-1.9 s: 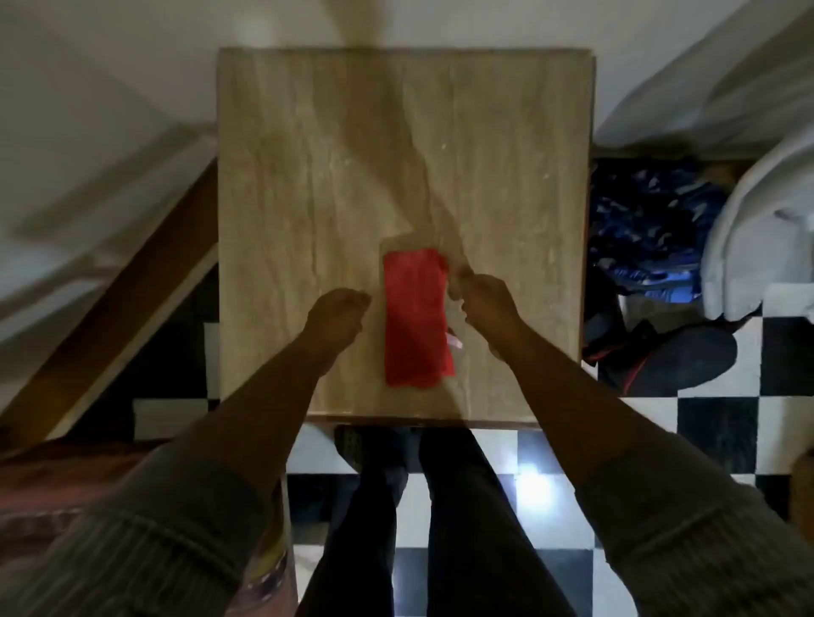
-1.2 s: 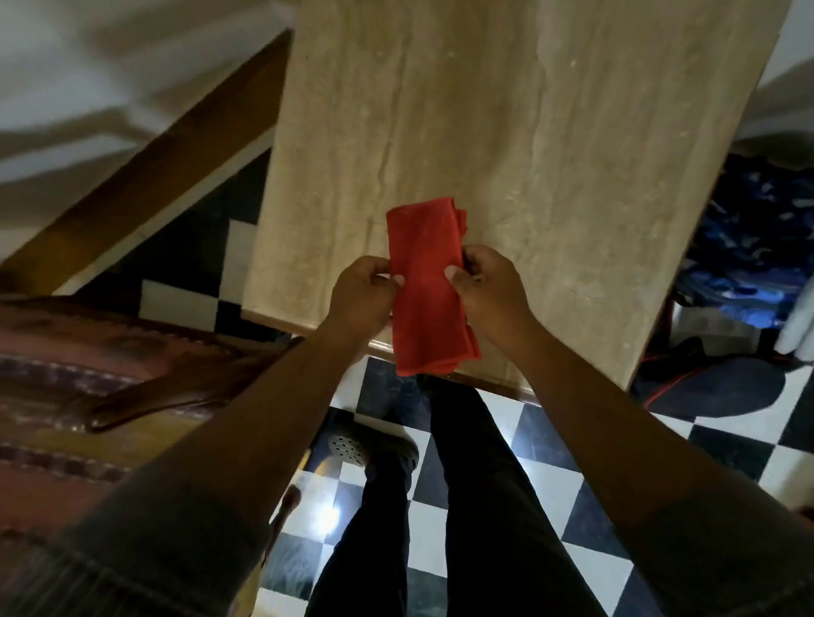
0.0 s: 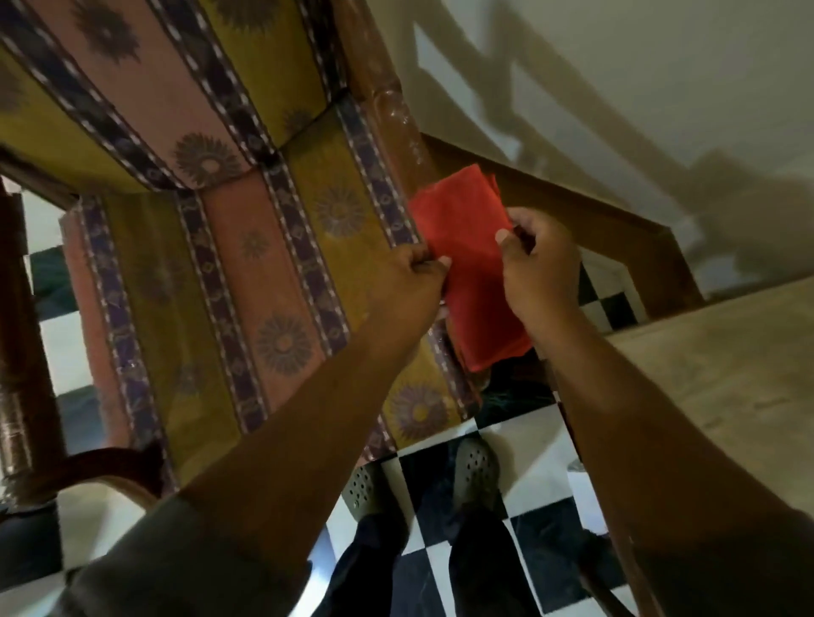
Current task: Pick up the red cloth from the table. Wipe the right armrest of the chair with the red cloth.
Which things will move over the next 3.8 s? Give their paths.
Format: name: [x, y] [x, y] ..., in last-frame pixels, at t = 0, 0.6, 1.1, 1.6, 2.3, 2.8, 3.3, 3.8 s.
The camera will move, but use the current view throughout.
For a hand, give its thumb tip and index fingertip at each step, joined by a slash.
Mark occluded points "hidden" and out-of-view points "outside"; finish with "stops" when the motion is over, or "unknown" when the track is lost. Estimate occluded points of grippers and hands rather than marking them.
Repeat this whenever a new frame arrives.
folded red cloth: [472, 267] [459, 272] [446, 254] [430, 211] [428, 190] [403, 157] [392, 122] [379, 77]
left hand: [441, 254]/[445, 252] [410, 277]/[376, 239] [411, 285]/[372, 245] [410, 287]/[371, 247] [409, 283]/[360, 246] [356, 215]/[327, 165] [353, 211]/[317, 167] [361, 231]/[342, 182]
right hand: [503, 222]/[503, 203] [429, 274]/[440, 214] [424, 222]/[446, 165] [397, 187]/[399, 131] [398, 146]/[421, 100] [373, 132]/[379, 78] [362, 103]/[362, 53] [350, 31]/outside

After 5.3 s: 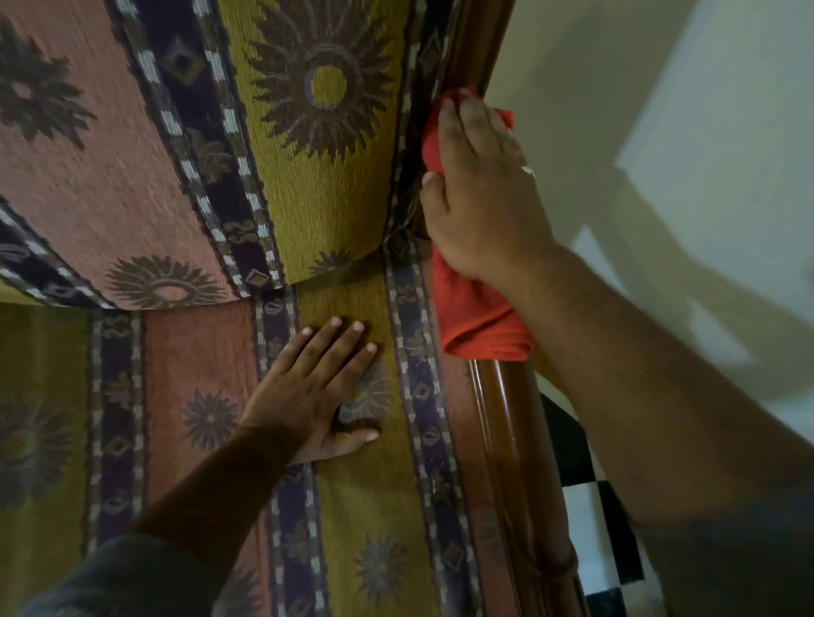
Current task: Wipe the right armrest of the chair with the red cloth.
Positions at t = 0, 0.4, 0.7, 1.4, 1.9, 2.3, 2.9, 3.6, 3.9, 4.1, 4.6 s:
folded red cloth: [476, 232] [486, 273] [487, 272] [493, 308] [496, 326] [538, 521] outside outside outside outside outside
left hand: [376, 432]/[364, 345] [377, 432]/[364, 347] [376, 431]/[363, 346] [390, 418]/[359, 330] [413, 416]/[349, 335] [424, 462]/[372, 372] [381, 531]/[353, 421] [423, 528]/[377, 436] outside outside outside
right hand: [429, 168]/[454, 98] [449, 202]/[476, 143] [442, 236]/[459, 156] [437, 282]/[471, 194] [431, 300]/[479, 204] [476, 482]/[513, 381] [502, 612]/[532, 508] [540, 610]/[584, 488] outside outside outside

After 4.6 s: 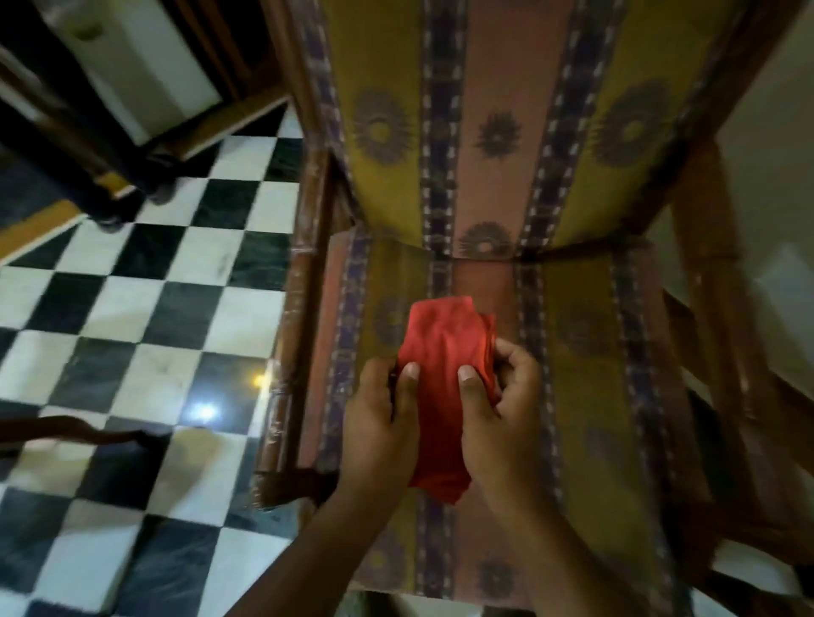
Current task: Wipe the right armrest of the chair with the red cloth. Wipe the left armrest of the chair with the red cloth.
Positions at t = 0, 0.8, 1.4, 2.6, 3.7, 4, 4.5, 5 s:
folded red cloth: [443, 394] [268, 409] [287, 401] [293, 323] [317, 219] [314, 219] [317, 202] [314, 205]
left hand: [408, 363]/[412, 382] [285, 393]/[266, 346] [320, 375]/[304, 326] [320, 299]/[317, 258] [337, 192]/[328, 154] [338, 201]/[322, 164] [345, 177]/[317, 142] [349, 194]/[330, 147]
right hand: [465, 366]/[488, 338] [332, 384]/[356, 359] [367, 409]/[382, 359] [369, 411]/[385, 362] [358, 330]/[378, 281] stops

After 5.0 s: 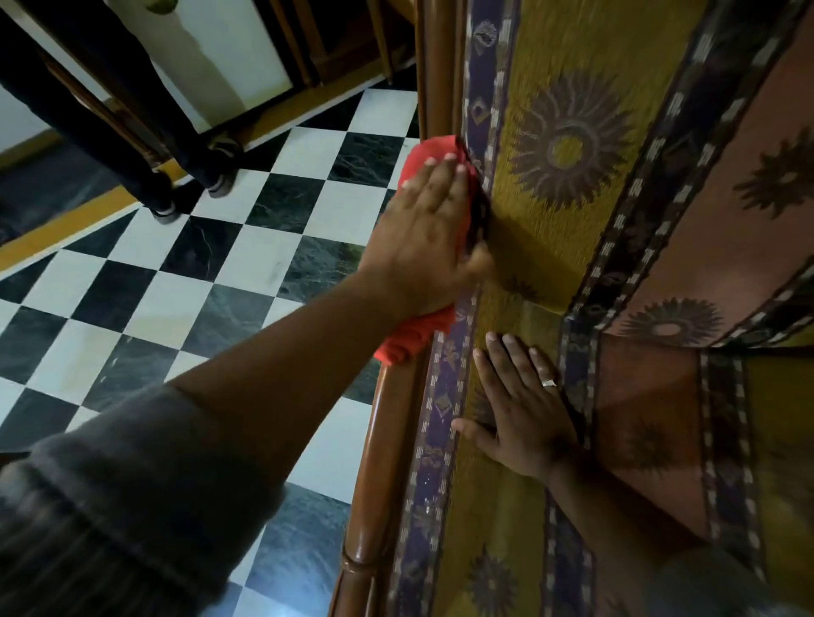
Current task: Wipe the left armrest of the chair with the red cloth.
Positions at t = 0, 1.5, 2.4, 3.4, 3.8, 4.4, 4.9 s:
folded red cloth: [425, 252] [421, 265] [417, 305] [388, 482] [370, 558] [384, 519] outside
left hand: [486, 244]/[460, 166] [525, 265]/[436, 160] [523, 325]/[448, 208] [500, 511]/[435, 358] [478, 581]/[416, 434] [436, 466]/[419, 380] outside/[395, 501]
right hand: [456, 421]/[484, 352] [456, 420]/[484, 350] [456, 417]/[485, 351] [467, 468]/[478, 395] [468, 520]/[490, 441] [467, 521]/[497, 446] [467, 528]/[495, 448]

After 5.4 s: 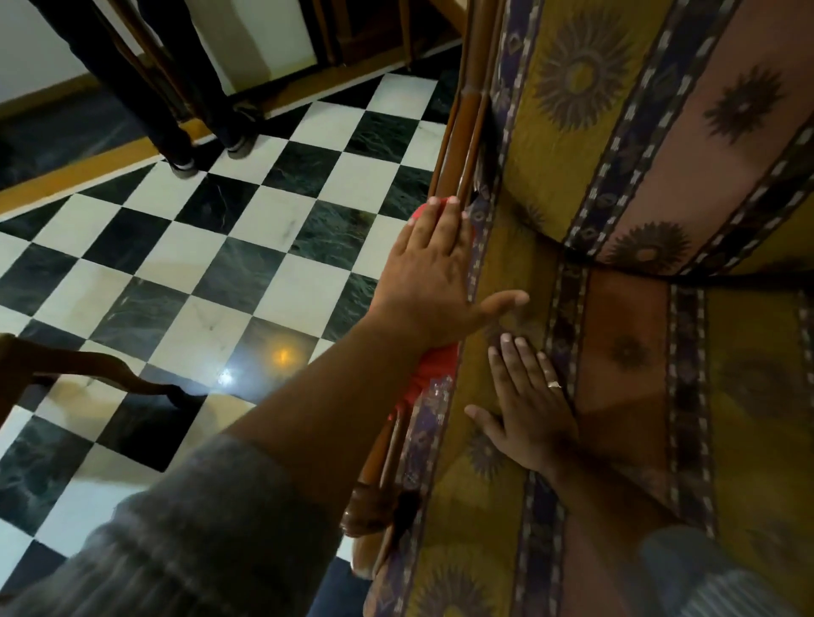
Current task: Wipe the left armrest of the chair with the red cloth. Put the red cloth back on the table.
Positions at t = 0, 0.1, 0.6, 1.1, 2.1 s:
folded red cloth: [426, 308] [425, 310] [419, 313] [698, 527] outside
left hand: [520, 292]/[459, 209] [515, 280]/[463, 203] [395, 282]/[395, 307] [663, 490]/[655, 509] outside
right hand: [470, 407]/[497, 351] [470, 402]/[495, 351] [444, 270]/[442, 286] [758, 516]/[749, 480] unknown

